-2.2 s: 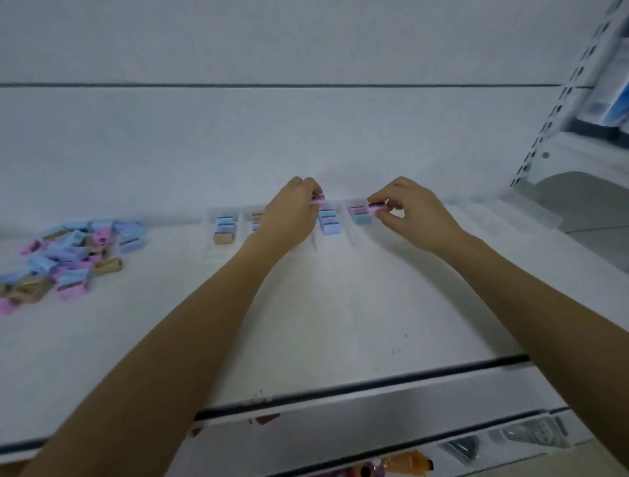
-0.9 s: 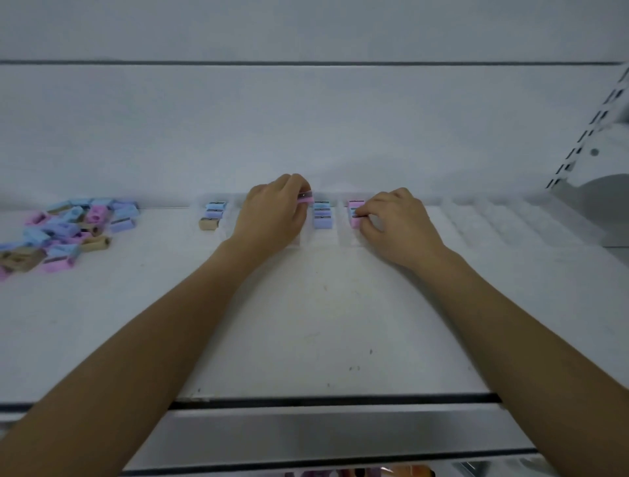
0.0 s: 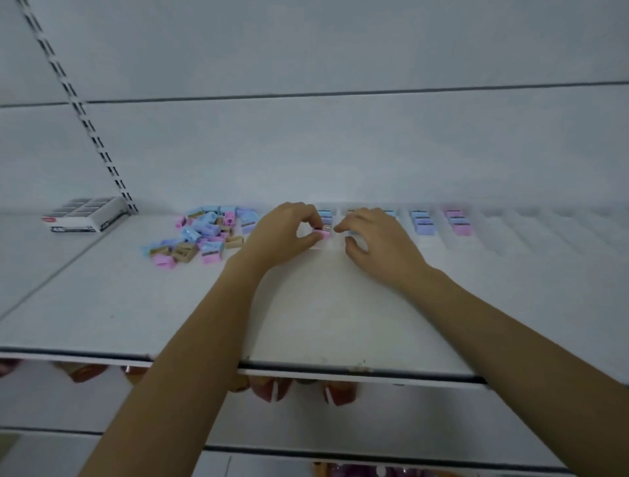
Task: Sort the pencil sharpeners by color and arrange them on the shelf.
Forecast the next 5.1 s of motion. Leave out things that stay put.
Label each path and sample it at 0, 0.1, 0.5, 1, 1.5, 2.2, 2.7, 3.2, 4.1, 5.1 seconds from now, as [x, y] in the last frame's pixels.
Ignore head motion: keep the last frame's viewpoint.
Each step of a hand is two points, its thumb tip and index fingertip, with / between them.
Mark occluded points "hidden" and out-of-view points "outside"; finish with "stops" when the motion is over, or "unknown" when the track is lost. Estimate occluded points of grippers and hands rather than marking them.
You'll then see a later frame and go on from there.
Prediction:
pink pencil sharpener: hidden hidden hidden hidden hidden [173, 225] [178, 217] [183, 210] [167, 197] [336, 212]
light blue pencil sharpener: hidden hidden hidden hidden hidden hidden hidden [205, 206] [223, 207] [397, 233]
left hand: [322, 231]/[318, 227] [324, 231]/[320, 229] [314, 227]/[320, 227] [311, 227]/[321, 222] [255, 210]/[264, 206] [161, 212]/[173, 212] [182, 217]/[190, 212] [185, 218]/[192, 215] [175, 199]/[187, 190] [340, 218]/[344, 210]
right hand: [352, 242]/[340, 236] [354, 249]/[339, 243] [353, 248]/[339, 239] [352, 247]/[338, 237] [326, 242]/[318, 237] [218, 215]/[214, 209] [209, 216]/[210, 216] [207, 211]/[203, 197] [217, 213]/[213, 198] [395, 240]/[384, 222]

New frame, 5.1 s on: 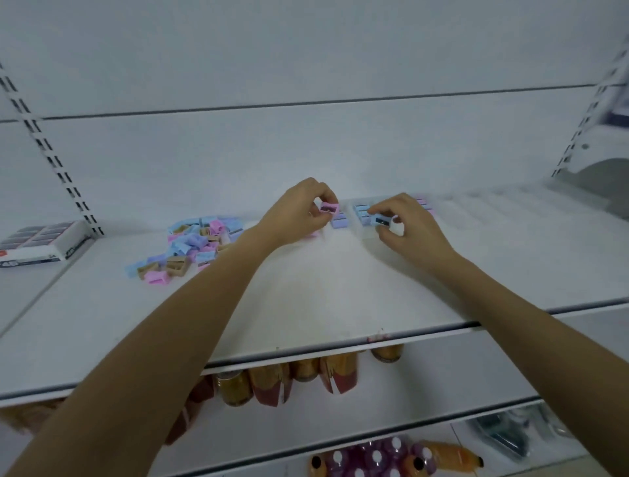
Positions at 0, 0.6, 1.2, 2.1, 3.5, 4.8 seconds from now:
pink pencil sharpener: [329, 208] [334, 180] [342, 201] [345, 230] stops
light blue pencil sharpener: [381, 220] [377, 188] [374, 198] [370, 226] hidden hidden
left hand: [330, 213]/[333, 206] [340, 179]/[339, 171] [352, 200]/[341, 200] [345, 220]/[343, 223] [251, 171]/[251, 169] [179, 222]/[181, 214]
right hand: [381, 226]/[369, 212] [377, 196]/[364, 185] [372, 203]/[366, 188] [378, 220]/[368, 221] [311, 198]/[297, 194] [196, 216]/[192, 211]

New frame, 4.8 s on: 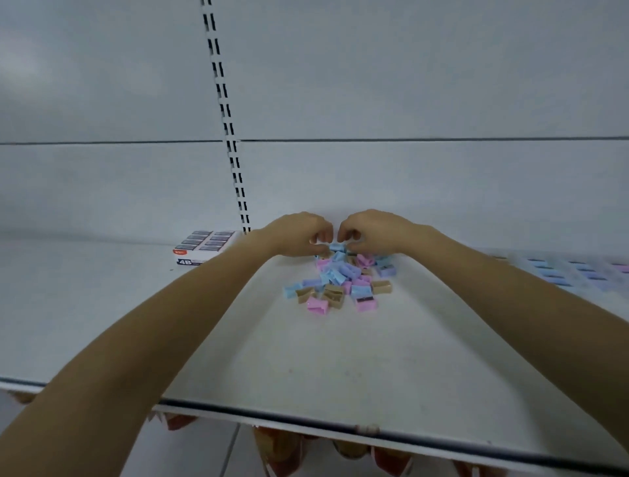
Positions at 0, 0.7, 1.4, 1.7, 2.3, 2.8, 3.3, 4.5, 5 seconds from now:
light blue pencil sharpener: hidden [321, 250] [301, 254] [295, 251] [301, 239] [366, 219] outside outside outside
light blue pencil sharpener: hidden hidden [349, 251] [349, 246] [355, 252] [439, 264] outside outside outside
left hand: [328, 248]/[327, 240] [319, 246]/[332, 244] [314, 259]/[324, 243] [306, 244]/[316, 243] [330, 246]/[338, 227] [391, 221]/[403, 209] [601, 275]/[589, 252] [620, 266]/[608, 257] [619, 286]/[604, 282]
right hand: [347, 245]/[339, 238] [362, 258]/[347, 249] [352, 251]/[342, 240] [353, 249]/[346, 240] [359, 258]/[351, 236] [438, 266]/[433, 250] outside outside outside

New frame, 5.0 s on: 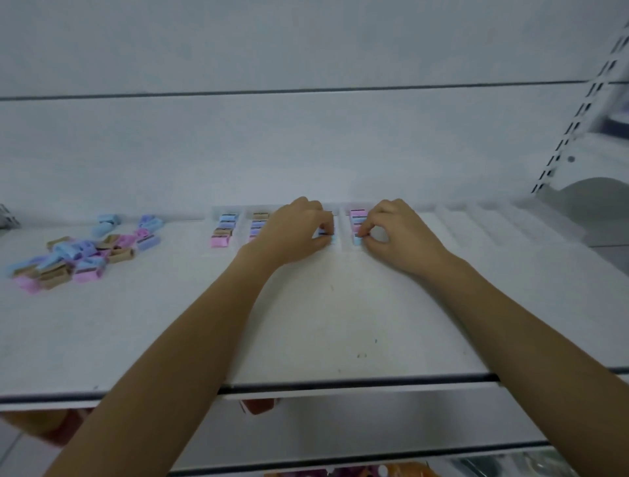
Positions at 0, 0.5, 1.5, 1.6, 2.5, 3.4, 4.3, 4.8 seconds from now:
light blue pencil sharpener: [324, 234] [331, 239] [315, 249] [313, 250] hidden hidden hidden hidden
light blue pencil sharpener: hidden hidden hidden hidden [84, 220] [105, 225] [71, 214] [74, 210]
lavender pencil sharpener: hidden hidden hidden hidden hidden [133, 225] [112, 222] [106, 217]
left hand: [332, 229]/[330, 226] [329, 225]/[333, 226] [205, 194]/[213, 190] [163, 199]/[175, 193] [67, 212]/[87, 208] [100, 227]/[118, 219] [79, 217]/[72, 208] [79, 212]/[69, 206]
right hand: [367, 235]/[361, 235] [372, 235]/[363, 234] [248, 249]/[235, 245] [196, 255]/[185, 251] [112, 220]/[107, 215] [123, 233]/[122, 220] [112, 220]/[102, 210] [109, 218]/[94, 202]

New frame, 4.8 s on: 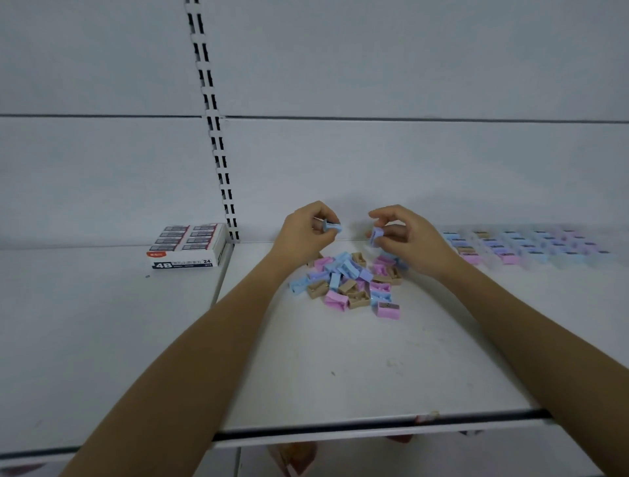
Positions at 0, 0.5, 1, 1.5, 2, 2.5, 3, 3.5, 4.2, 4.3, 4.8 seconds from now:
light blue pencil sharpener: [331, 226] [350, 216] [425, 205] [478, 238] [488, 264] [476, 267] stops
lavender pencil sharpener: [376, 234] [393, 236] [500, 225] [538, 216] [533, 222] [509, 256] [505, 265] [504, 265] [507, 266] stops
left hand: [333, 229]/[335, 223] [354, 221]/[357, 199] [432, 210]/[435, 190] [481, 242]/[480, 229] [504, 266]/[480, 262] [473, 261]/[474, 264] [475, 258]/[473, 262] [475, 257]/[471, 253] [482, 257]/[470, 252] [482, 256]/[470, 256] [461, 225]/[452, 222]
right hand: [374, 236]/[367, 219] [395, 238]/[387, 218] [501, 232]/[492, 222] [530, 220]/[529, 220] [542, 225]/[525, 216] [519, 258]/[505, 243] [514, 264]/[509, 262] [517, 263]/[509, 262] [526, 263]/[511, 258] [528, 261]/[514, 261] [519, 244]/[502, 238]

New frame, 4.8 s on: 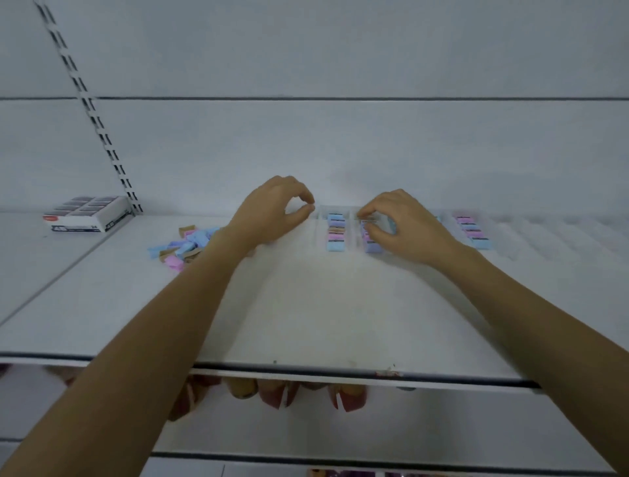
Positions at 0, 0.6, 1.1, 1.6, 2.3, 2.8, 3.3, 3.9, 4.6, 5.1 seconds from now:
brown pencil sharpener: [187, 230] [187, 230] [175, 217] [163, 203] [203, 188] [333, 200] [352, 176] [390, 206] [412, 249] [410, 250]
light blue pencil sharpener: hidden hidden hidden [215, 226] [232, 214] [405, 226] [443, 224] [433, 211] [444, 250] [443, 251]
left hand: [311, 203]/[310, 200] [159, 209]/[173, 206] [187, 232]/[204, 221] [165, 211]/[164, 201] [203, 193]/[214, 186] [334, 210]/[346, 195] [359, 181]/[366, 178] [398, 208]/[397, 201] [413, 247]/[404, 248] [404, 245]/[399, 247]
right hand: [367, 224]/[360, 218] [224, 205]/[218, 200] [207, 218]/[204, 218] [213, 228]/[208, 225] [229, 221]/[227, 209] [398, 233]/[391, 218] [445, 230]/[437, 215] [433, 215]/[423, 202] [452, 249]/[448, 247] [451, 248]/[446, 248]

